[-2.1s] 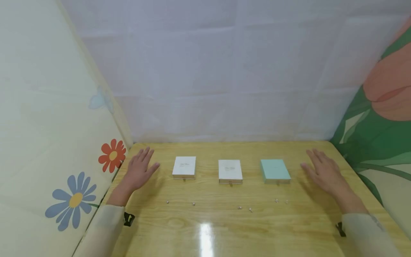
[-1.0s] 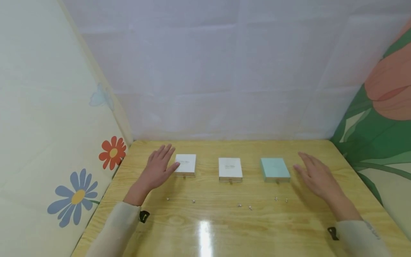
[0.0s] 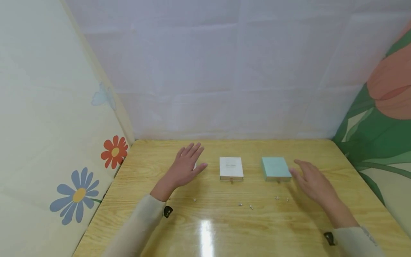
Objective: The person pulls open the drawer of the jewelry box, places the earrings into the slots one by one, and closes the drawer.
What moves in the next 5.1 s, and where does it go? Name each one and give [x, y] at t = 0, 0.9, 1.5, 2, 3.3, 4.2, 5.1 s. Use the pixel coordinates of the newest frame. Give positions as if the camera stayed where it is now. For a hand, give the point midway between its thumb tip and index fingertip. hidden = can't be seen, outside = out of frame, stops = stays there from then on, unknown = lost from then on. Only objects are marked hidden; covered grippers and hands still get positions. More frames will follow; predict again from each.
left hand: [208, 156] [231, 157] [252, 157] [270, 159] [277, 172] stops
right hand: [298, 165] [295, 173] [293, 179] [290, 181] [283, 189] stops

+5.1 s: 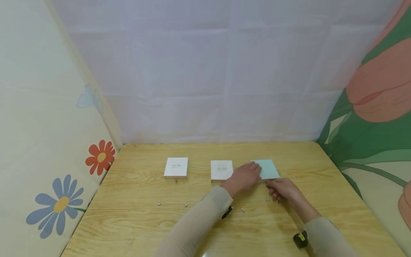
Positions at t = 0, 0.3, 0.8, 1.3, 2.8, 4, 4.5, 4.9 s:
right hand: [271, 188] [271, 188] [270, 187] [270, 189] [271, 192] [272, 193] stops

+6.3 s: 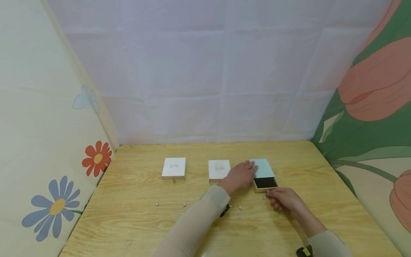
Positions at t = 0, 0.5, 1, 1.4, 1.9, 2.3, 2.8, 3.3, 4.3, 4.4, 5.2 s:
right hand: [272, 197] [271, 196] [272, 196] [272, 196] [272, 195] [276, 197] [280, 195] [276, 199] [276, 202] stops

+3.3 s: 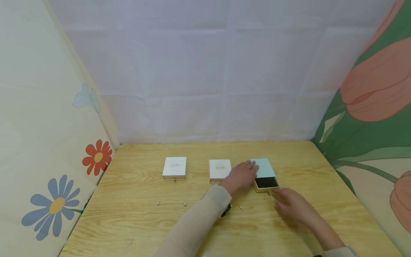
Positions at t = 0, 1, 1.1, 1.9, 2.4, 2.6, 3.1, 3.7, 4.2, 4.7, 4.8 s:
small stud earring: [275, 200] [275, 200] [275, 200] [274, 200] [273, 199] [272, 199] [271, 197] [275, 192] [275, 189] [275, 187] [275, 186]
right hand: [277, 199] [277, 202] [276, 202] [276, 204] [276, 204] [276, 204] [276, 202] [281, 194] [282, 191] stops

